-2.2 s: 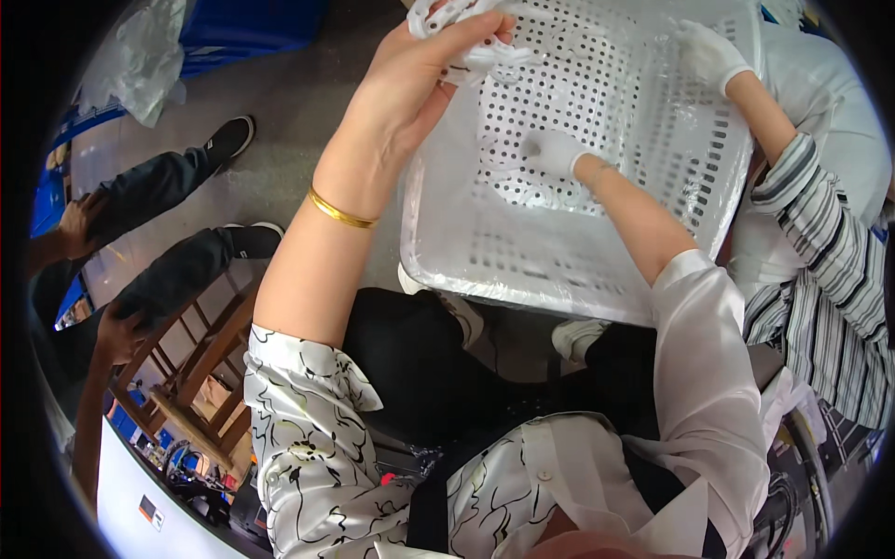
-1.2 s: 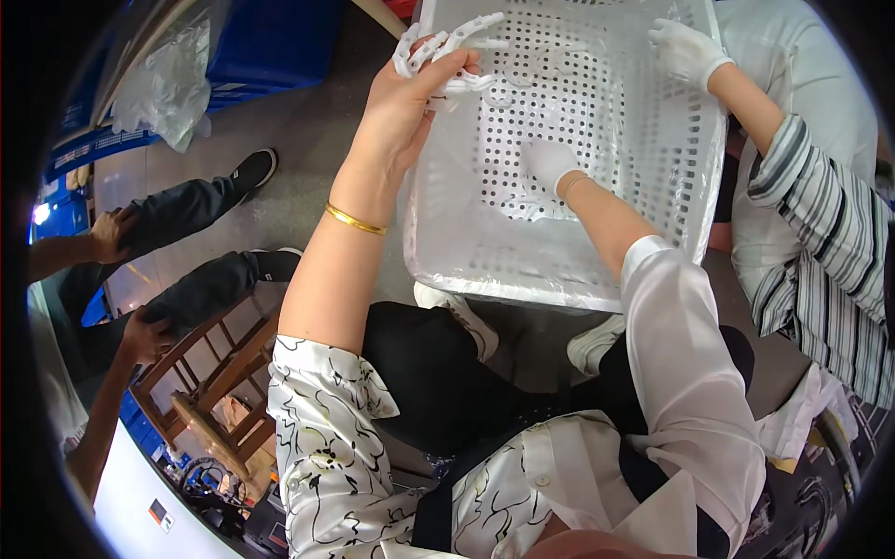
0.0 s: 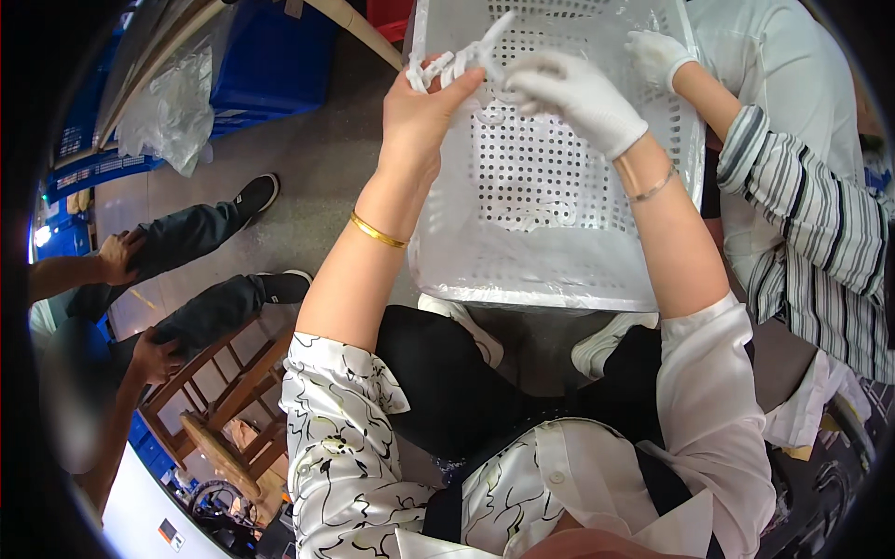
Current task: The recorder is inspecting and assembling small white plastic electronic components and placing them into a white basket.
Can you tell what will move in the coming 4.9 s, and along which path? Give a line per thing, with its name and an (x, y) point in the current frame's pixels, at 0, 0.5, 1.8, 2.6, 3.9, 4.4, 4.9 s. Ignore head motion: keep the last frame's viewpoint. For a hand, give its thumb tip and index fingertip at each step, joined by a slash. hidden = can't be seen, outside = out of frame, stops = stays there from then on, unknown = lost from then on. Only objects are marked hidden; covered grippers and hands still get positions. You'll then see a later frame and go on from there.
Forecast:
bunch of white curved plastic parts: (450, 70) (454, 73) (502, 113) (463, 89) (460, 97) (460, 85) (467, 83)
white curved plastic part: hidden hidden (594, 74) (496, 46) hidden hidden hidden
left hand: (481, 76)/(455, 64) (482, 76)/(465, 64) (519, 93)/(521, 84) (496, 85)/(480, 70) (468, 64)/(467, 55) (479, 71)/(479, 57) (491, 81)/(493, 73)
right hand: (515, 75)/(507, 79) (562, 123)/(568, 116) (557, 79)/(565, 74) (499, 99)/(503, 85) (532, 185)/(535, 180) (541, 207)/(542, 197) (554, 69)/(537, 64)

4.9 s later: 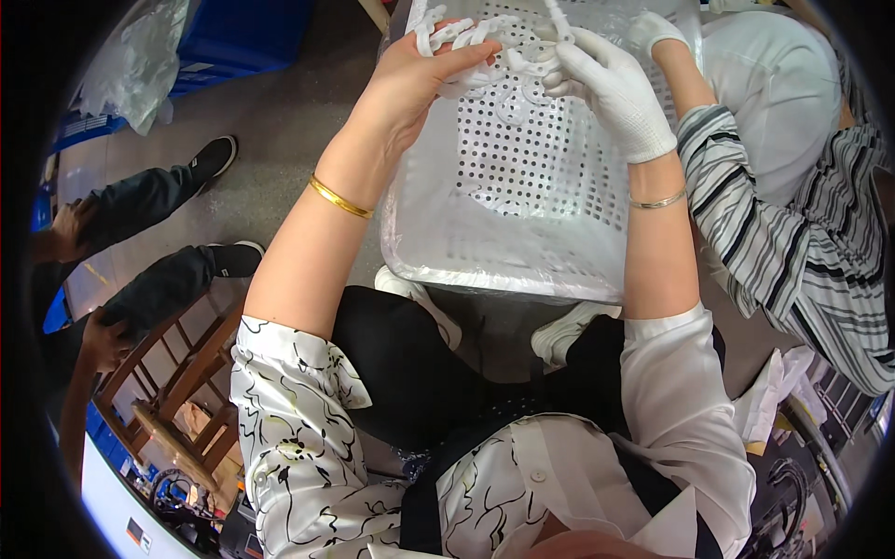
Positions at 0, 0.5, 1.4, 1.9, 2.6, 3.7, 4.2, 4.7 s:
bunch of white curved plastic parts: (461, 45) (460, 45) (445, 37) (453, 35) (460, 48) (445, 33) (465, 34) (410, 26)
white curved plastic part: (558, 20) (547, 23) (536, 30) (500, 4) hidden hidden hidden hidden
white curved plastic part: (529, 64) (537, 79) (522, 68) hidden hidden (506, 100) (561, 62) (481, 132)
white curved plastic part: hidden hidden hidden hidden hidden (527, 53) (585, 3) hidden
left hand: (490, 45)/(491, 38) (499, 51)/(491, 40) (479, 38)/(467, 21) (495, 59)/(478, 25) (473, 29)/(476, 11) (463, 26)/(465, 14) (489, 40)/(478, 18) (438, 18)/(425, 0)
right hand: (560, 44)/(538, 37) (563, 43)/(546, 41) (535, 41)/(525, 52) (487, 12)/(494, 42) (502, 167)/(508, 167) (521, 82)/(520, 75) (589, 31)/(581, 29) (497, 98)/(500, 91)

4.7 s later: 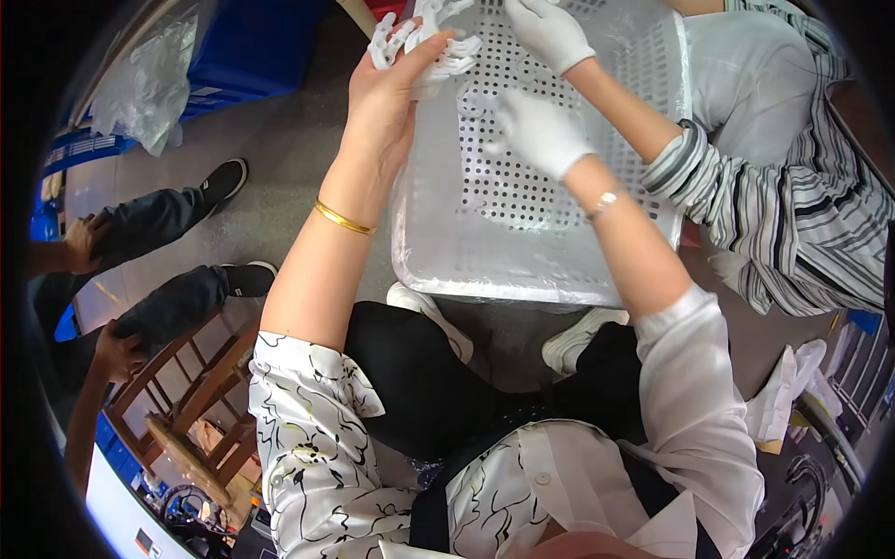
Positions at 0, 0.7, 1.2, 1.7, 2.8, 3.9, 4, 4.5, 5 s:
bunch of white curved plastic parts: (427, 45) (447, 45) (459, 40) (461, 43) (462, 51) (471, 34) (471, 42) (463, 57) (464, 51)
white curved plastic part: (495, 145) (504, 112) hidden hidden hidden hidden hidden hidden hidden
white curved plastic part: hidden (517, 66) (521, 7) (501, 10) hidden hidden hidden hidden hidden
white curved plastic part: hidden hidden hidden hidden (487, 168) (552, 70) (571, 53) (544, 58) (520, 54)
left hand: (453, 38)/(439, 20) (478, 40)/(463, 14) (495, 55)/(476, 23) (501, 67)/(477, 39) (486, 61)/(468, 40) (487, 41)/(477, 19) (489, 53)/(481, 28) (485, 68)/(478, 46) (490, 66)/(481, 45)
right hand: (509, 113)/(512, 106) (530, 85)/(514, 88) (529, 11)/(519, 27) (500, 33)/(499, 36) (508, 150)/(514, 150) (590, 73)/(561, 69) (605, 61)/(576, 51) (582, 57)/(540, 37) (549, 94)/(537, 73)

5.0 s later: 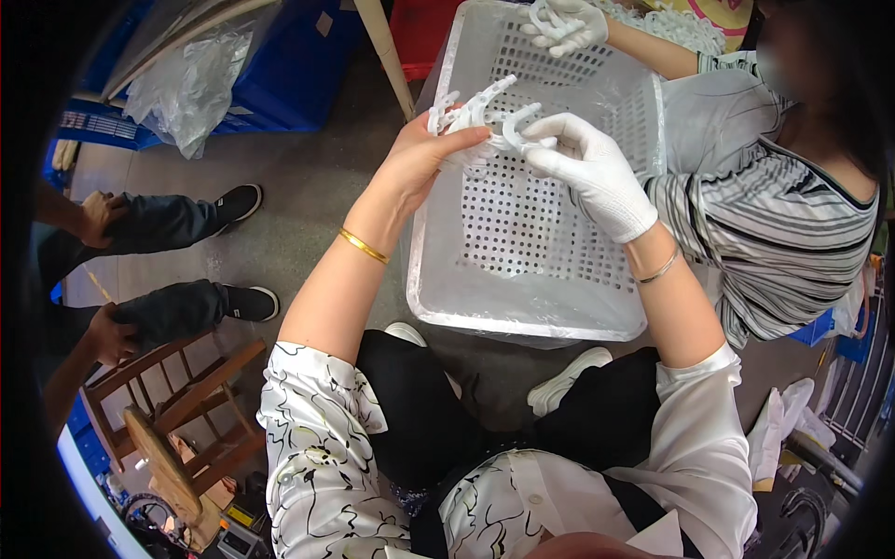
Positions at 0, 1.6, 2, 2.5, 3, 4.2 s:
bunch of white curved plastic parts: (468, 117) (462, 109) (464, 109) (469, 109) (466, 106) (430, 55)
white curved plastic part: (513, 123) (556, 36) (554, 36) hidden hidden hidden
left hand: (489, 132)/(482, 113) (480, 117)/(469, 99) (479, 120)/(469, 102) (483, 116)/(473, 98) (481, 114)/(472, 95) (438, 49)/(433, 43)
right hand: (534, 156)/(526, 138) (570, 42)/(570, 31) (555, 42)/(548, 35) (551, 50)/(545, 48) (541, 204)/(531, 199) (543, 253)/(537, 255)

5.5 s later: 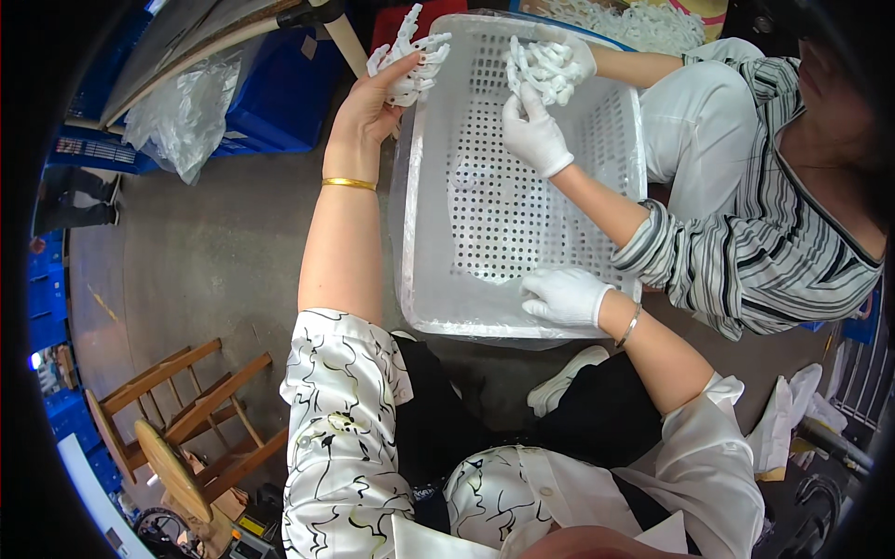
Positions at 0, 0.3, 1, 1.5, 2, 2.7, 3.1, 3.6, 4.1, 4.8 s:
bunch of white curved plastic parts: (411, 61) (414, 61) (453, 86) (443, 120) (428, 115) (463, 106) (461, 120) (445, 96) (410, 95) (404, 99)
white curved plastic part: hidden hidden hidden hidden (473, 194) (546, 69) (561, 69) hidden hidden hidden
left hand: (417, 56)/(412, 49) (419, 57)/(416, 50) (461, 89)/(456, 71) (452, 126)/(449, 105) (429, 115)/(435, 98) (464, 110)/(471, 91) (462, 123)/(467, 107) (463, 109)/(453, 92) (424, 94)/(412, 87) (418, 93)/(407, 88)
right hand: (530, 304)/(534, 295) (530, 303)/(532, 294) (492, 216)/(496, 214) (476, 194)/(471, 182) (476, 206)/(484, 197) (573, 95)/(572, 86) (575, 93)/(566, 80) (551, 214)/(547, 202) (513, 316)/(510, 307) (512, 314)/(511, 310)

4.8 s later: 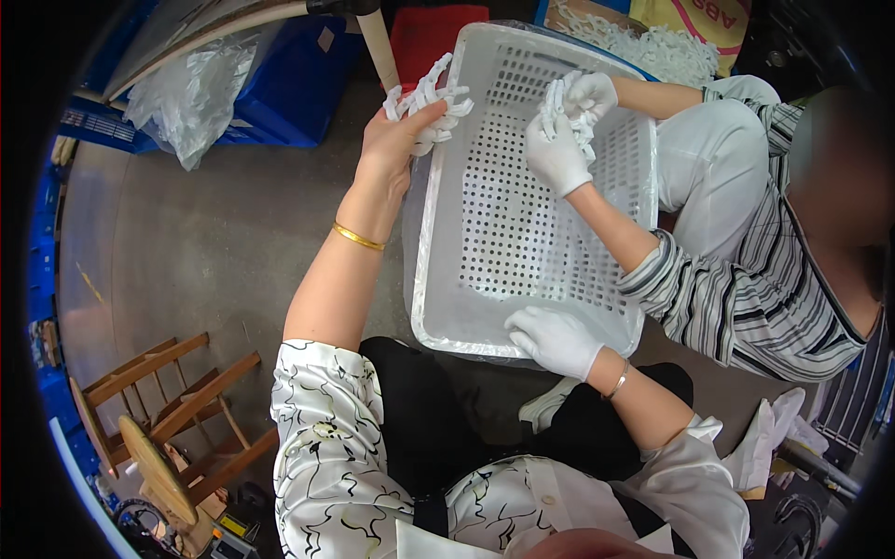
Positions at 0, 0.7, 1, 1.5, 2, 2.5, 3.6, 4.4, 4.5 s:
bunch of white curved plastic parts: (428, 106) (430, 106) (429, 106) (431, 106) (434, 108) (462, 108) (472, 117) stops
left hand: (445, 102)/(431, 94) (445, 108)/(431, 95) (446, 107)/(432, 95) (447, 107)/(431, 95) (451, 109)/(438, 97) (475, 112)/(465, 95) (487, 124)/(474, 107) stops

